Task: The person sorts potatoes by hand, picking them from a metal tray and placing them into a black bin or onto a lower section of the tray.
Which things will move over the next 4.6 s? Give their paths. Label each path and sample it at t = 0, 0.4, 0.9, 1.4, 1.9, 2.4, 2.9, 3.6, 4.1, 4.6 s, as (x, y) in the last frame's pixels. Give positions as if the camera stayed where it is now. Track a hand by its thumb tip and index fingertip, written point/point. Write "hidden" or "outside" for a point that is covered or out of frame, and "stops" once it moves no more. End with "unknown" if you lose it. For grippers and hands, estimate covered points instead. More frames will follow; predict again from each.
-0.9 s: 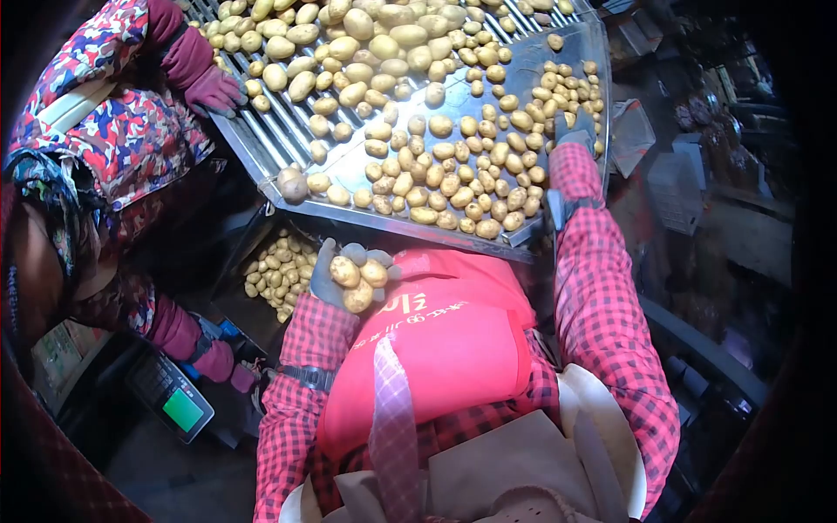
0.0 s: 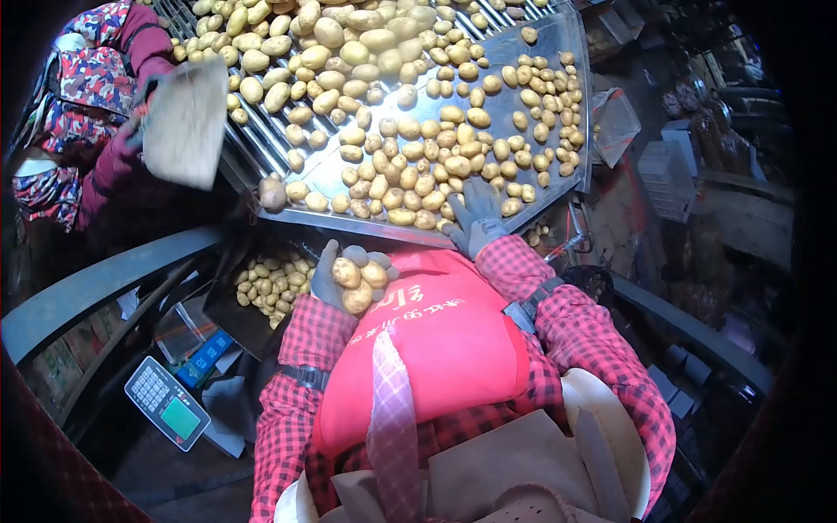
handful of yellow potatoes: (358, 281) (354, 285) (354, 287) (278, 301) hidden hidden hidden hidden hidden hidden
round yellow potato: hidden hidden hidden (290, 321) (322, 300) (332, 310) (328, 325) (320, 302) hidden hidden
few yellow potatoes: hidden hidden hidden hidden hidden hidden (331, 215) (320, 271) (315, 309) hidden
left hand: (328, 241)/(358, 258) (323, 246)/(353, 263) (323, 250)/(353, 265) (251, 291)/(271, 276) (296, 262)/(319, 255) (299, 277)/(325, 272) (298, 294)/(320, 299) (265, 286)/(295, 268) (286, 291)/(310, 277) (246, 317)/(250, 303)
right hand: (458, 216)/(466, 192) (502, 211)/(510, 193) (464, 127)/(465, 106) (504, 164)/(500, 151) (478, 181)/(486, 159) (453, 189)/(454, 161) (327, 226)/(326, 200) (313, 306)/(314, 303) (328, 326)/(307, 300) (439, 222)/(425, 190)

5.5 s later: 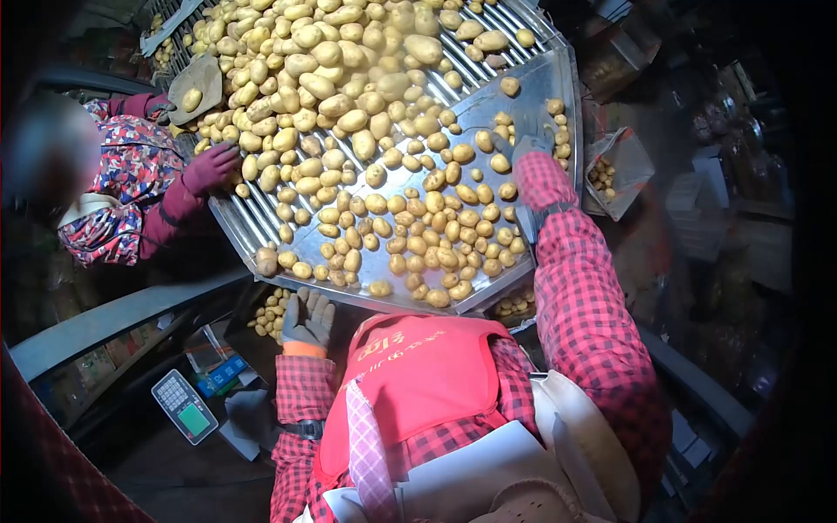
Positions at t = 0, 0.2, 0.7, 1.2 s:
left hand: (287, 298)/(301, 289) (298, 296)/(311, 289) (308, 277)/(322, 271) (351, 241)/(370, 237)
right hand: (495, 140)/(514, 114) (489, 194)/(501, 164) (537, 124)/(543, 120) (456, 164)/(453, 152)

